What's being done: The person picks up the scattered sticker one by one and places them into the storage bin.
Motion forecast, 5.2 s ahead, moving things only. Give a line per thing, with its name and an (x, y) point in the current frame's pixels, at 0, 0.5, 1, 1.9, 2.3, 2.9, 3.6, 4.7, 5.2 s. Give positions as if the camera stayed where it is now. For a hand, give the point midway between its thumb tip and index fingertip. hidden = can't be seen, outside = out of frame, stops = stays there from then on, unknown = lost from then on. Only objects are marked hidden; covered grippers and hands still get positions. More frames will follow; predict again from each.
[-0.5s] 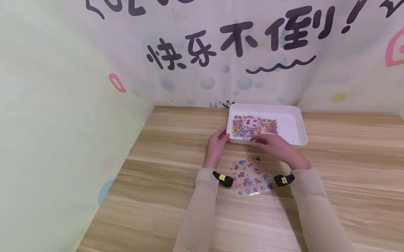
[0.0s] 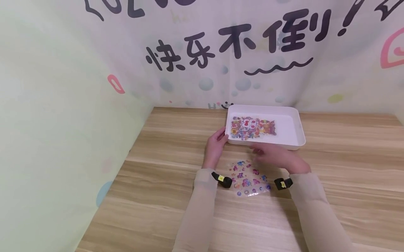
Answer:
clear sheet of colorful cartoon stickers: (248, 178) (248, 178) (246, 179) (245, 179) (246, 178) (249, 177) (254, 175) (255, 159) (255, 152)
right hand: (250, 154) (248, 159) (246, 164) (247, 166) (247, 163) (256, 160) (259, 156) (268, 143) (271, 138)

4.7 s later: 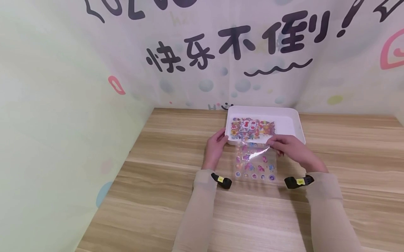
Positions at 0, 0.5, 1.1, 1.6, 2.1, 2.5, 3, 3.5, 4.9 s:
clear sheet of colorful cartoon stickers: (255, 160) (254, 152) (253, 141) (253, 131) (256, 123) (256, 121) (253, 121) (250, 120) hidden
right hand: (268, 144) (271, 139) (274, 134) (277, 131) (277, 129) (275, 126) (268, 124) (263, 123) unknown

